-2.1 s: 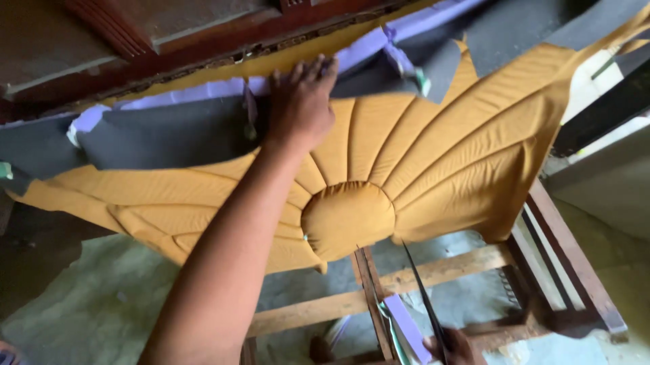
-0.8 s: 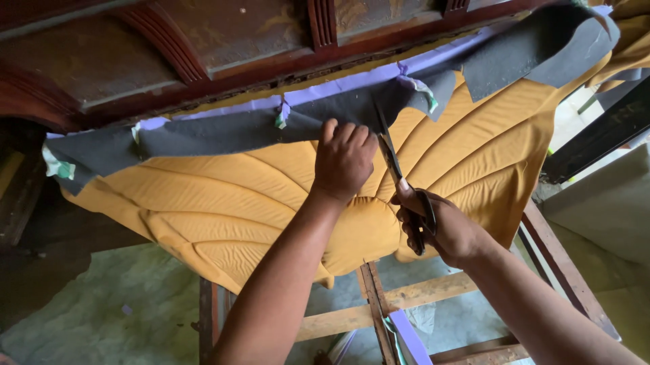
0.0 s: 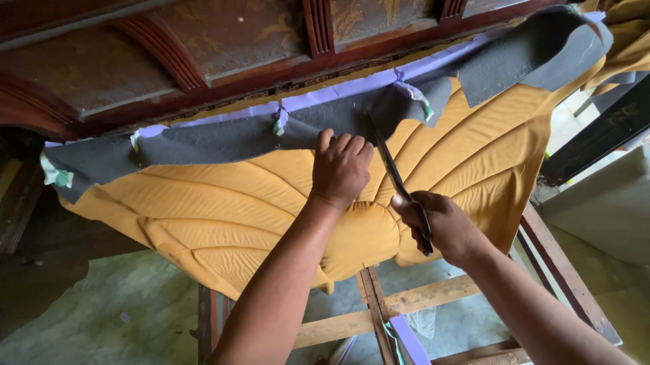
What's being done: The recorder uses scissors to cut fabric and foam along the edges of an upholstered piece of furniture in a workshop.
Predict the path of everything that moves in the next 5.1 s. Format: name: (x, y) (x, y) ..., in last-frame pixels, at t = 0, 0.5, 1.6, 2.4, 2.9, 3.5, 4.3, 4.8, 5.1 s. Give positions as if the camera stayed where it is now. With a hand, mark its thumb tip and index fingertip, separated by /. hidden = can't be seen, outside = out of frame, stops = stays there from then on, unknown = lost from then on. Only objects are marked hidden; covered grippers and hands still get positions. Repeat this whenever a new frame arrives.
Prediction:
large black-handled scissors: (400, 187) (397, 179) (430, 152) (417, 173) (388, 182) (376, 177) (381, 190) (424, 222) (376, 252)
left hand: (360, 154)/(364, 156) (358, 154)/(362, 158) (357, 157)/(360, 157) (356, 154)/(359, 156) (352, 155)/(360, 148) (348, 156)/(356, 152) (355, 157)/(361, 153) (345, 158)/(338, 164) (312, 130)/(303, 167)
right hand: (393, 197)/(405, 220) (390, 191)/(406, 212) (448, 163)/(439, 176) (429, 183)/(420, 196) (391, 192)/(383, 206) (374, 188)/(366, 200) (379, 205)/(376, 221) (446, 239)/(420, 249) (395, 274)/(370, 271)

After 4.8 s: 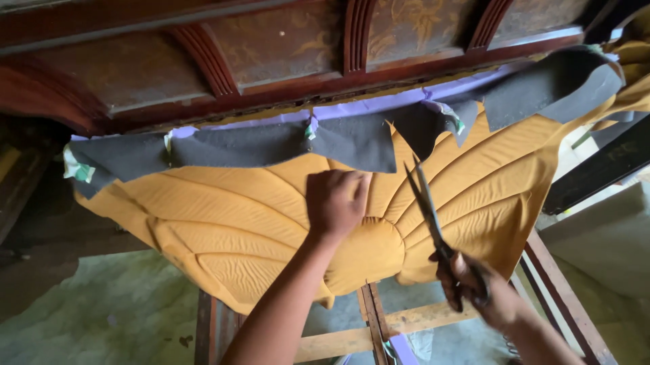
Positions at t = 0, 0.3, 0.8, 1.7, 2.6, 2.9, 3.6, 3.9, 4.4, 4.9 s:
large black-handled scissors: (438, 239) (390, 266) (365, 215) (367, 210) (399, 192) (410, 189) (409, 185) (400, 193) (392, 200) (363, 207)
left hand: (367, 174)/(359, 179) (333, 146)/(322, 181) (340, 157)/(341, 164) (342, 160)/(348, 167) (342, 163)/(344, 169) (340, 164)/(338, 176) (336, 168)/(334, 182) (335, 167)/(332, 184) (339, 166)/(337, 179) (339, 166)/(338, 180)
right hand: (460, 257)/(432, 266) (411, 288)/(383, 286) (371, 224)/(355, 241) (369, 221)/(362, 235) (410, 203)/(405, 217) (420, 204)/(415, 211) (420, 203)/(418, 208) (412, 208)/(406, 216) (403, 216)/(392, 223) (368, 215)/(351, 226)

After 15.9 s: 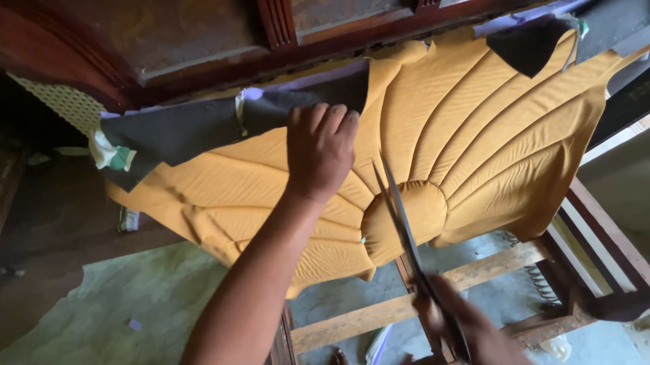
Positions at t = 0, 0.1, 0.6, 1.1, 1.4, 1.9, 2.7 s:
large black-handled scissors: (416, 266) (409, 247) (384, 185) (386, 184) (386, 171) (403, 161) (447, 136)
yellow upholstery fabric with grey backing: (364, 162) (361, 169) (352, 169) (355, 166) (354, 168) (360, 163) (366, 160)
left hand: (349, 126)/(352, 117) (351, 129)/(353, 124) (354, 133)/(355, 133) (351, 136)/(353, 134) (352, 135)/(354, 138) (348, 135)/(351, 139) (329, 141)/(333, 140)
right hand: (436, 335)/(424, 313) (412, 277)/(401, 261) (376, 192)/(380, 221) (378, 193)/(386, 220) (379, 179)/(389, 208) (404, 172)/(405, 191) (467, 141)/(452, 160)

